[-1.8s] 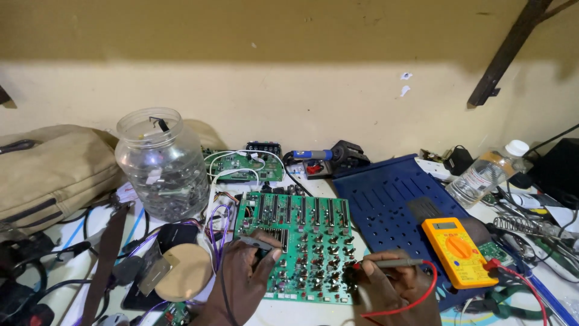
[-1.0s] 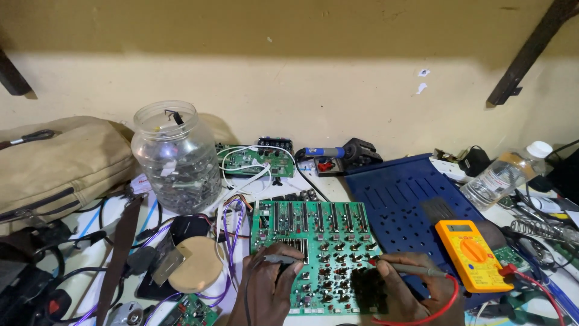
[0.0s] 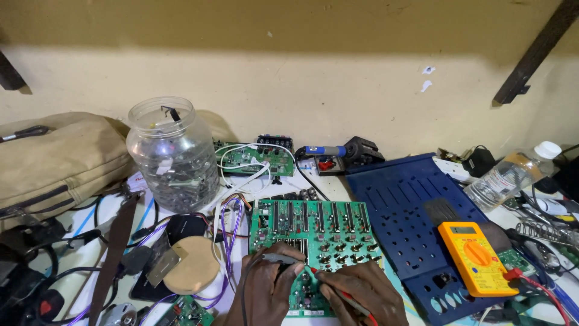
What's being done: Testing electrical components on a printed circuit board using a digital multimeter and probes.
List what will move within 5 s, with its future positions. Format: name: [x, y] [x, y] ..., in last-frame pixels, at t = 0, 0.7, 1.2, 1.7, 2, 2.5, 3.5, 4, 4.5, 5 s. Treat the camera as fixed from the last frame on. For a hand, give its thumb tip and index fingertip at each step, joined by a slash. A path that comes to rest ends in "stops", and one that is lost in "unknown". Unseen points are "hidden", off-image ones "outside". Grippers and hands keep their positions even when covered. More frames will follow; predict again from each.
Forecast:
multimeter probe with red lead: [346, 297] [346, 293] [344, 292] [344, 290] [342, 292] [356, 293] [341, 295] [348, 295] [375, 295] [414, 265]
right hand: [323, 288]/[319, 271] [324, 284]/[320, 270] [324, 282]/[320, 267] [325, 281]/[322, 265] [325, 284]/[319, 270] [335, 284]/[327, 269] [325, 274]/[336, 299] [324, 274]/[339, 297] [340, 276]/[357, 289] [395, 252]/[393, 257]

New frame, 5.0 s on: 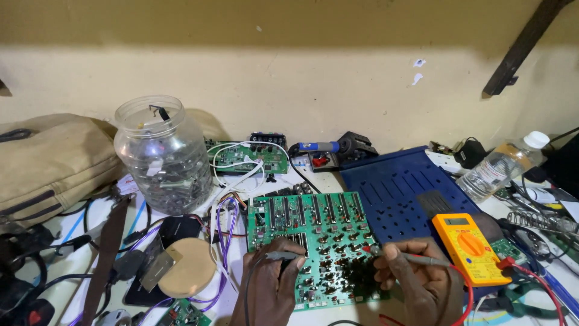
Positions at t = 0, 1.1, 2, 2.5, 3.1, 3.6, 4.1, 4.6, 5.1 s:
multimeter probe with red lead: [409, 258] [375, 312] [370, 309] [370, 309] [371, 308] [372, 309] [370, 308] [399, 246] [383, 258]
right hand: [390, 246]/[388, 251] [359, 288]/[365, 306] [359, 288]/[364, 311] [358, 290]/[365, 314] [358, 288]/[368, 313] [356, 286]/[367, 310] [355, 291]/[366, 308] [382, 256]/[374, 250] [365, 268]/[365, 261]

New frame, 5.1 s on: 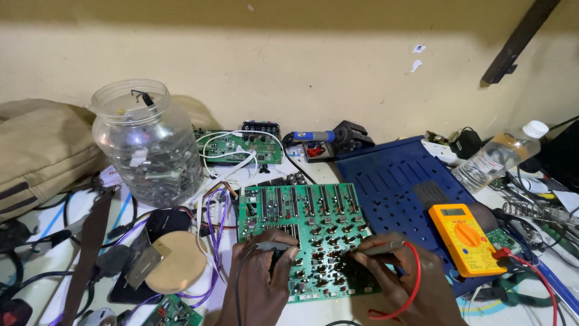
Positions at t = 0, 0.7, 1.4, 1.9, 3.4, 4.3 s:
multimeter probe with red lead: [379, 249] [384, 251] [382, 252] [382, 250] [411, 262] [405, 291]
right hand: [361, 259]/[361, 252] [364, 257]/[363, 253] [362, 258]/[363, 252] [362, 258]/[364, 253] [385, 258]/[387, 255] [384, 275]/[376, 266]

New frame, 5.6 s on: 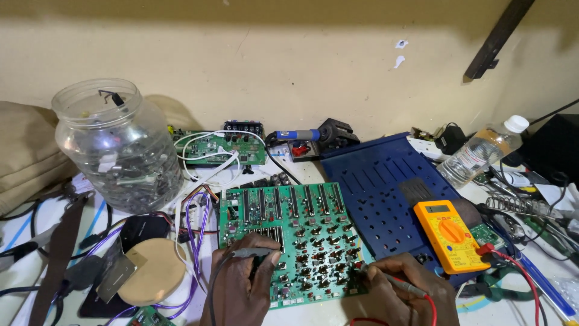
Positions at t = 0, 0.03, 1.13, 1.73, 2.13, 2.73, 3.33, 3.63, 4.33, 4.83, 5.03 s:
multimeter probe with red lead: [395, 281] [395, 280] [392, 280] [388, 283] [388, 282] [341, 298] [307, 289] [312, 281] [319, 272] [381, 234] [378, 233]
right hand: [374, 270]/[369, 268] [374, 270]/[369, 268] [372, 268]/[369, 268] [369, 268]/[367, 269] [367, 270]/[363, 271] [320, 285]/[318, 265] [290, 280]/[289, 261] [296, 274]/[288, 255] [301, 268]/[292, 253] [354, 241]/[356, 212] [346, 246]/[351, 223]

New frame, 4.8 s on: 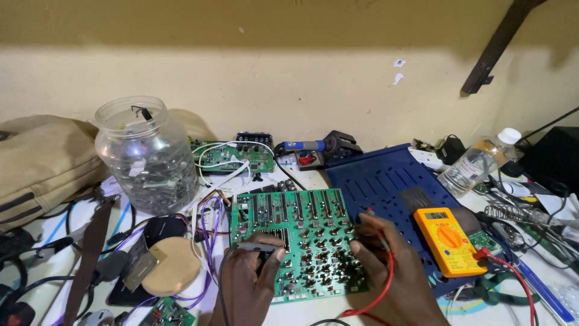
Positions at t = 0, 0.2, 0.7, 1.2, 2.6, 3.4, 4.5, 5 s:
multimeter probe with red lead: [380, 235] [378, 235] [388, 238] [396, 237] [376, 227] [377, 262] [341, 284] outside
multimeter probe with black lead: [260, 247] [260, 247] [258, 249] [256, 248] [243, 252] [259, 249] [271, 246] [270, 244]
left hand: [280, 248]/[285, 246] [281, 248]/[285, 245] [280, 249]/[286, 249] [281, 253]/[288, 251] [269, 254]/[276, 248] [280, 250]/[288, 248] stops
right hand: [355, 241]/[358, 216] [348, 246]/[354, 226] [360, 240]/[365, 225] [364, 247]/[375, 216] [356, 239]/[359, 212] [358, 256]/[355, 242] [324, 283]/[318, 287] [301, 315]/[293, 299]

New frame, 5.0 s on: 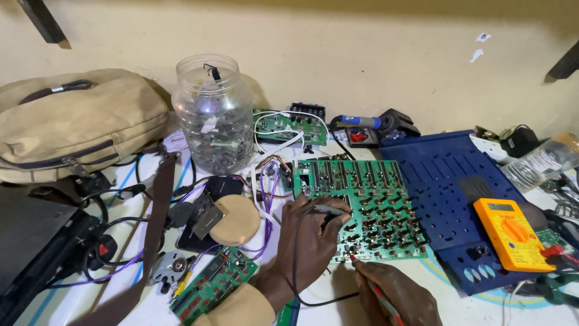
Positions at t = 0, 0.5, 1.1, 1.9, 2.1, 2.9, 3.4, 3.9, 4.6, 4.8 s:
right hand: [358, 279]/[351, 263] [351, 284]/[350, 262] [352, 286]/[350, 266] [355, 280]/[357, 268] [355, 284]/[356, 275] [359, 283]/[369, 285] [361, 286]/[366, 282] [354, 291]/[365, 286] [360, 281]/[366, 283] [362, 285]/[365, 281]

